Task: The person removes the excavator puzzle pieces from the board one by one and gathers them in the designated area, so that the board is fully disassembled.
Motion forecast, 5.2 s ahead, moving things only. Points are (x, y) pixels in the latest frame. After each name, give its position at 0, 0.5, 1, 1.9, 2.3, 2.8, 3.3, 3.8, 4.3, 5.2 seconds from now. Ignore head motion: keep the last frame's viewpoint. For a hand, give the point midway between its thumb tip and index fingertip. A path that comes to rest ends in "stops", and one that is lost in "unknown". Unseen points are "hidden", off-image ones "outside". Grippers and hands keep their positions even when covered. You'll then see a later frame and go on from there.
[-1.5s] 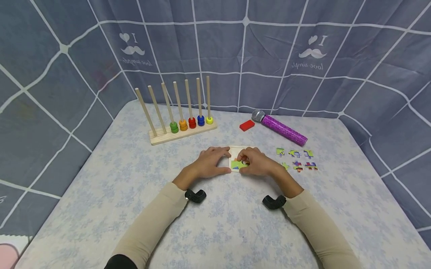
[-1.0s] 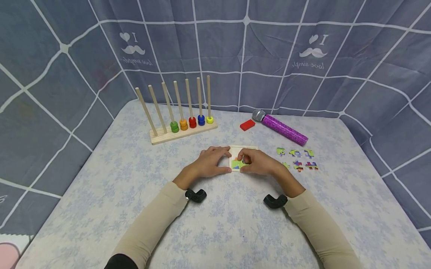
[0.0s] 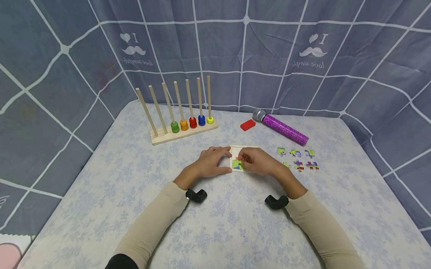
green and blue puzzle piece: (236, 164) (238, 162) (235, 164) (284, 177) (286, 179) stops
right hand: (239, 163) (240, 161) (238, 162) (286, 176) (287, 179) (288, 180) (291, 176) (265, 168) (244, 166) (244, 166)

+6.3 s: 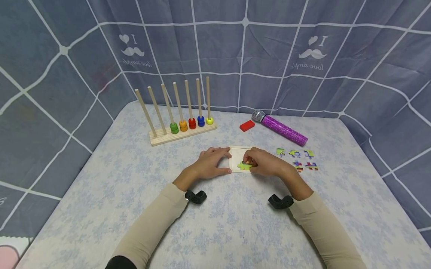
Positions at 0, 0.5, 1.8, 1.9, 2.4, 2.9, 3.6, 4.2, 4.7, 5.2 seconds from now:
green puzzle piece with dark tracks: (244, 166) (244, 166) (300, 179) stops
right hand: (246, 167) (245, 167) (302, 182) (302, 182) (303, 180) (298, 164) (249, 168) stops

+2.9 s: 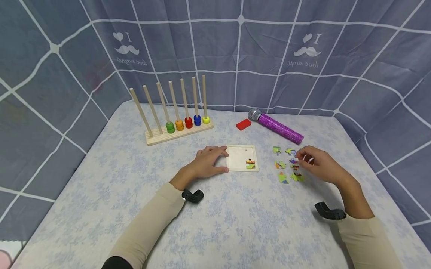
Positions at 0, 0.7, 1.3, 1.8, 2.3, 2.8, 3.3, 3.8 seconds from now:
green puzzle piece with red stripe: (251, 164) (250, 164) (250, 164) (250, 165) (249, 165) (256, 157) (308, 173) (309, 175)
right hand: (295, 161) (246, 166) (248, 165) (248, 166) (247, 166) (255, 159) (307, 176) (309, 179)

